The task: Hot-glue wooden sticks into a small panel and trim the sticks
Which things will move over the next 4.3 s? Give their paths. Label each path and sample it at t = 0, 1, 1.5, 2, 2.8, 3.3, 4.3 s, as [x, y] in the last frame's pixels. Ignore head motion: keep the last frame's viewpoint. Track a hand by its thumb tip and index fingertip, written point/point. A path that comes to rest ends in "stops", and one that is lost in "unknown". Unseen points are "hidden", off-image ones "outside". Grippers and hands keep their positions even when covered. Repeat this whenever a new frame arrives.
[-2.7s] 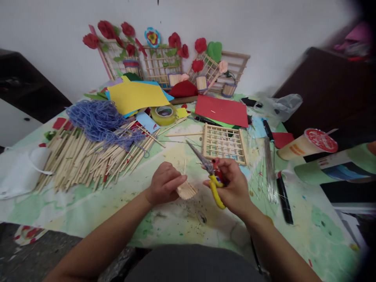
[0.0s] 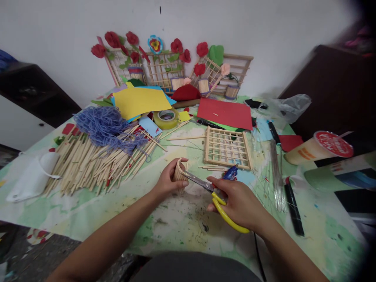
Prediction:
scissors with yellow and red handles: [216, 193] [214, 192] [231, 164] [222, 145] [230, 152] stops
small curved panel of glued sticks: [181, 171] [181, 172] [179, 170] [184, 169] [188, 170] stops
left hand: [188, 184]/[186, 161] [189, 185]/[186, 162] [185, 167]/[182, 160] [176, 160]/[183, 157] [185, 166]/[185, 159] [198, 196]/[199, 197] [206, 213]/[200, 218]
right hand: [208, 204]/[206, 180] [206, 202]/[208, 179] [226, 167]/[231, 155] [225, 147]/[228, 145] [202, 192]/[205, 193] [199, 201]/[210, 201] [203, 223]/[206, 202]

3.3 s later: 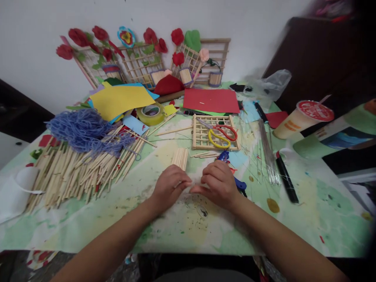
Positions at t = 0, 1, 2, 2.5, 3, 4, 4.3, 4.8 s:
left hand: [190, 182]/[192, 183] [200, 197]/[196, 203] [195, 191]/[192, 191] [190, 206]/[191, 194] [192, 202]/[191, 192] [194, 200]/[192, 192] [198, 201]/[193, 194] [194, 203]/[193, 194]
right hand: [192, 187]/[203, 185] [198, 207]/[198, 185] [197, 191]/[193, 193] [197, 197]/[193, 197] [197, 201]/[191, 199] [199, 191]/[198, 192] [212, 178]/[210, 179] [198, 198]/[190, 199]

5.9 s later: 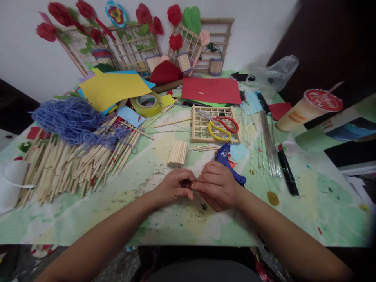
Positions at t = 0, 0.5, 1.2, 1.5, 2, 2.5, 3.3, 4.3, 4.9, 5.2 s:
small curved panel of glued sticks: [177, 154] [177, 154] [177, 154] [177, 154] [176, 154] [160, 143] [156, 143] [157, 146] [164, 149] [164, 149]
short wooden stick: hidden hidden hidden hidden hidden [177, 159] [177, 159] [175, 146] stops
left hand: [196, 200]/[192, 190] [196, 200]/[192, 190] [197, 187]/[192, 187] [175, 155]/[175, 155] [181, 170]/[177, 138] [172, 156]/[155, 124] [165, 155]/[156, 127] [168, 162]/[155, 126] [173, 166]/[161, 131] [174, 168]/[163, 132]
right hand: [200, 189]/[193, 190] [197, 192]/[193, 193] [213, 178]/[211, 180] [218, 151]/[214, 148] [206, 153]/[201, 151] [197, 137]/[197, 139] [190, 162]/[190, 156] [174, 162]/[175, 114] [174, 166]/[176, 117] [173, 168]/[175, 118]

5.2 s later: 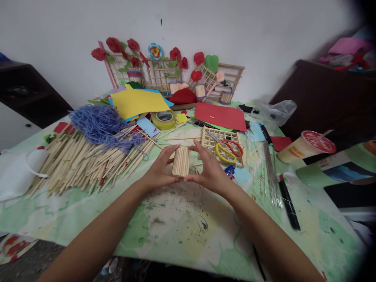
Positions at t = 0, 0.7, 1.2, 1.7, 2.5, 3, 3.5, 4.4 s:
left hand: [183, 181]/[180, 146] [183, 181]/[175, 144] [183, 182]/[176, 145] [184, 182]/[175, 146] [186, 186]/[174, 148] [188, 183]/[187, 153] [188, 181]/[190, 159] [183, 171]/[185, 153]
right hand: [183, 180]/[195, 138] [182, 182]/[198, 136] [182, 184]/[201, 134] [184, 183]/[200, 136] [182, 182]/[198, 137] [184, 183]/[198, 135] [183, 184]/[196, 137] [224, 156]/[221, 156]

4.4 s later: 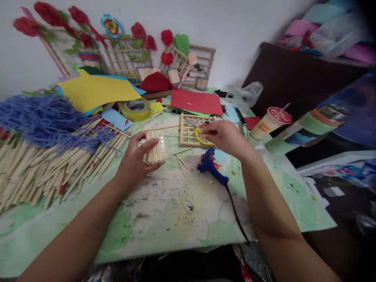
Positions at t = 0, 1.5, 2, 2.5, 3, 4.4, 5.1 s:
small curved panel of glued sticks: [154, 148] [164, 155] [163, 155] [164, 155] [164, 155] [164, 158] [154, 147]
short wooden stick: hidden [174, 151] [175, 150] [172, 156] [171, 156] [172, 156] [176, 164]
left hand: [162, 160]/[161, 140] [169, 169]/[170, 149] [168, 168]/[168, 148] [169, 170]/[169, 148] [169, 170]/[169, 148] [168, 172]/[174, 152] [161, 159]/[160, 140]
right hand: [202, 137]/[200, 139] [175, 157]/[170, 139] [173, 158]/[171, 138] [172, 171]/[168, 143] [168, 173]/[166, 143] [170, 174]/[166, 140] [181, 169]/[182, 169]

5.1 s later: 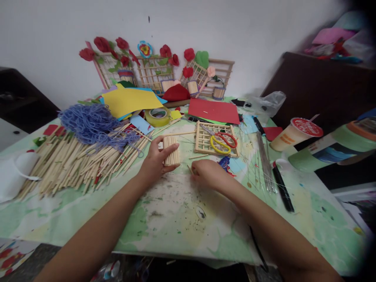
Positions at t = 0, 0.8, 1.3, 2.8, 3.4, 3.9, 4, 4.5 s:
small curved panel of glued sticks: [172, 151] [180, 161] [181, 161] [181, 161] [182, 163] stops
left hand: [176, 163]/[177, 145] [184, 174]/[188, 156] [185, 175]/[187, 155] [186, 178]/[188, 154] [184, 180]/[189, 159] stops
right hand: [195, 175]/[195, 174] [189, 158]/[187, 147] [187, 158]/[186, 151] [185, 186]/[185, 138] [187, 181]/[188, 136] [188, 186]/[185, 148] [188, 186]/[184, 148] [188, 183]/[183, 147]

